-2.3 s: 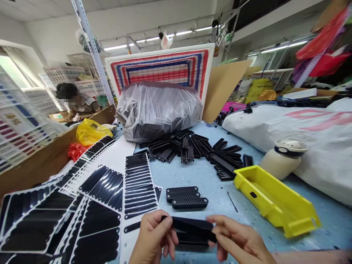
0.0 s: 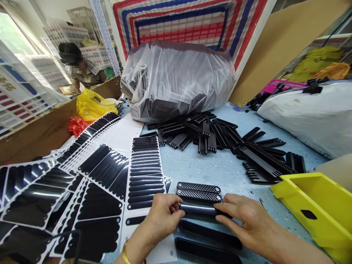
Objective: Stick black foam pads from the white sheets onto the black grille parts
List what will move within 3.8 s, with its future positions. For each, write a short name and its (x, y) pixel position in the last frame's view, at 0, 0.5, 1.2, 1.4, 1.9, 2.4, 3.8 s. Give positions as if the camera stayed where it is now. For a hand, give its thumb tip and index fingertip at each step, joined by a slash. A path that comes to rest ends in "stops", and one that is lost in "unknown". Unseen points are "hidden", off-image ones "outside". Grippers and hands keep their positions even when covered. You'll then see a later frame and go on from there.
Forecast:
left hand: (182, 213)/(188, 207) (182, 211)/(187, 207) (184, 208)/(185, 204) (184, 208)/(184, 205) (184, 203)/(183, 203) (188, 213)/(186, 204) (185, 205)/(186, 206)
right hand: (219, 210)/(216, 215) (218, 212)/(214, 215) (217, 215)/(215, 218) (218, 215)/(213, 216) (219, 216)/(214, 220) (218, 216)/(215, 221) (218, 216)/(216, 226)

